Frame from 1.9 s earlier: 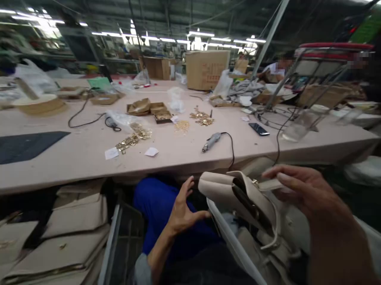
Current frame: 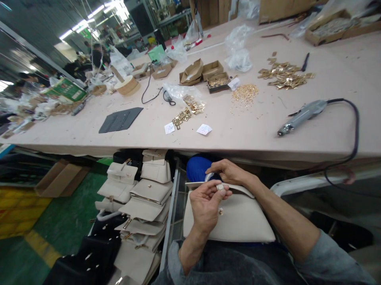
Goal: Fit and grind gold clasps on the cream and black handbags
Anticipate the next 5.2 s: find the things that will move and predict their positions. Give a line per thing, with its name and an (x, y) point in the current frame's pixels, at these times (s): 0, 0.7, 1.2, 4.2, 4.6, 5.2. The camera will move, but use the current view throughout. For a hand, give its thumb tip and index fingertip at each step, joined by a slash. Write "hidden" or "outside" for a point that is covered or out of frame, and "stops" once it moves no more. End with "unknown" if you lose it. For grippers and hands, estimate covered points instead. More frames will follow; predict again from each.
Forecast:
cream handbag: (232, 217) (232, 215) (231, 220) hidden (230, 189) (228, 214)
gold clasp plate: hidden hidden hidden (304, 70) (272, 102) (228, 184)
left hand: (227, 188)/(222, 183) (227, 192)/(223, 181) (229, 186)/(225, 174) unknown
right hand: (223, 175)/(206, 174) (222, 173)/(208, 173) (229, 188)/(222, 182) (305, 68)/(301, 74) (275, 92)/(274, 100) (229, 178)/(228, 182)

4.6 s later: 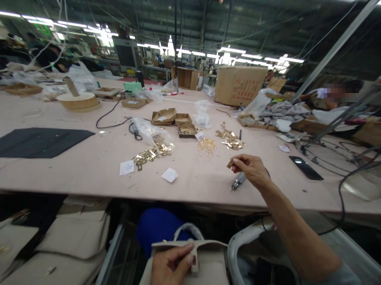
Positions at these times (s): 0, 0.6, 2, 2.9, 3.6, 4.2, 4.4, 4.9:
cream handbag: (196, 265) outside outside outside outside outside outside outside
gold clasp plate: (230, 164) (195, 258) (197, 263) (196, 245) (195, 245) (198, 241) (197, 241) (197, 238)
left hand: (198, 249)/(196, 244) (197, 254)/(196, 242) (196, 257)/(196, 246) (197, 247)/(200, 253) (196, 246)/(202, 265) (196, 250)/(197, 236) (198, 247)/(202, 236) (203, 243)/(199, 239)
right hand: (232, 158)/(231, 162) (197, 248)/(194, 252) (203, 276)/(197, 261) (199, 246)/(193, 238) (198, 241)/(195, 242) (200, 235)/(196, 230) stops

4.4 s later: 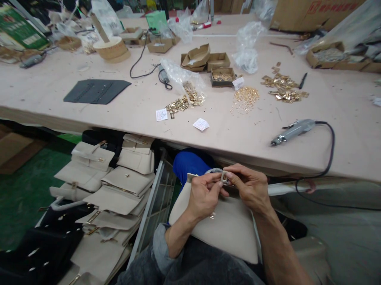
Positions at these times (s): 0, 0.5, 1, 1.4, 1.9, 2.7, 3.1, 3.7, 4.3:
cream handbag: (220, 226) (221, 224) (218, 220) (190, 197) (217, 216) (189, 187) (189, 186) (214, 216) (215, 217)
gold clasp plate: (224, 178) (225, 176) (224, 176) (223, 172) (222, 168) (217, 165) (216, 165) (218, 167) hidden
gold clasp frame: hidden hidden hidden hidden hidden hidden (187, 99) (223, 164) (219, 168)
left hand: (226, 182)/(229, 176) (230, 180)/(226, 178) (230, 177)/(226, 175) (228, 169)/(228, 175) (225, 166)/(224, 169) (218, 164)/(218, 169) (217, 165)/(217, 168) (219, 167)/(222, 167) (221, 168)/(226, 166)
right hand: (228, 175)/(224, 171) (226, 173)/(223, 171) (226, 169)/(225, 172) (219, 167)/(220, 170) (225, 155)/(222, 166) (184, 107)/(182, 107) (185, 101)/(188, 102) (224, 160)/(226, 154) (221, 163)/(220, 161)

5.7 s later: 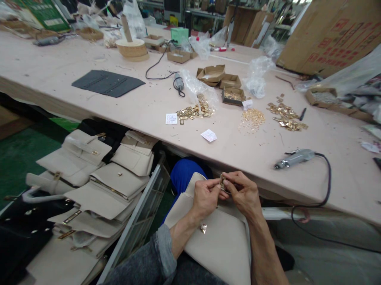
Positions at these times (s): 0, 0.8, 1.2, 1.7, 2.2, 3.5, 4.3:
cream handbag: (214, 236) (224, 215) (224, 216) (221, 216) (227, 206) (231, 201) (230, 203)
grey corded electric screwdriver: (295, 159) (295, 159) (294, 156) (308, 147) (294, 135) stops
left hand: (223, 185)/(228, 179) (230, 184)/(227, 187) stops
right hand: (225, 181)/(223, 175) (259, 166)/(257, 165) (288, 152)/(305, 155) (311, 132)/(310, 135) (302, 118)/(299, 126) (291, 121)/(294, 125) (291, 122)/(294, 127)

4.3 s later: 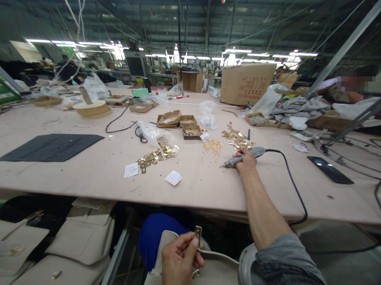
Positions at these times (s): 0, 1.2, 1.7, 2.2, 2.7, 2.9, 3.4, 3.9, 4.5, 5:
cream handbag: (205, 268) outside outside outside outside outside outside (205, 275) stops
gold clasp frame: (198, 232) (198, 238) (196, 239) (197, 246) (199, 236) (201, 236) (201, 231) stops
grey corded electric screwdriver: (245, 157) (248, 226) (226, 234) (208, 235) (270, 231) (274, 208) (239, 158) (233, 154) stops
left hand: (201, 237)/(202, 237) (199, 241)/(202, 244) (199, 242)/(201, 243) (200, 246)/(202, 249) (202, 245)/(203, 241) (203, 247)/(205, 240) (204, 240)/(206, 234) (204, 236)/(204, 235) stops
right hand: (240, 147)/(243, 150) (225, 205)/(230, 202) (205, 210)/(212, 207) (187, 219)/(191, 216) (241, 208)/(245, 204) (253, 186)/(257, 186) (235, 144)/(238, 150) (229, 145)/(232, 149) stops

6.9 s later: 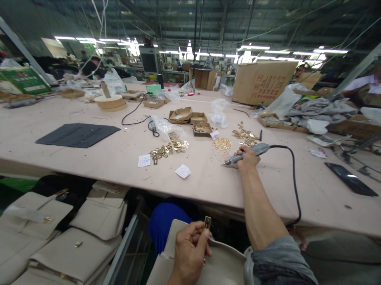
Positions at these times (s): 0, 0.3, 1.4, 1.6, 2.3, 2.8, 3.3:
cream handbag: (211, 264) (211, 265) outside stops
grey corded electric screwdriver: (247, 154) (246, 155) (250, 214) (250, 212) (261, 218) (263, 229) (257, 231)
right hand: (241, 144)/(246, 148) (241, 142)/(245, 148) (232, 199)/(239, 199) (234, 198)/(239, 199) (243, 201)/(250, 203) (241, 209)/(247, 209) (234, 210)/(239, 210)

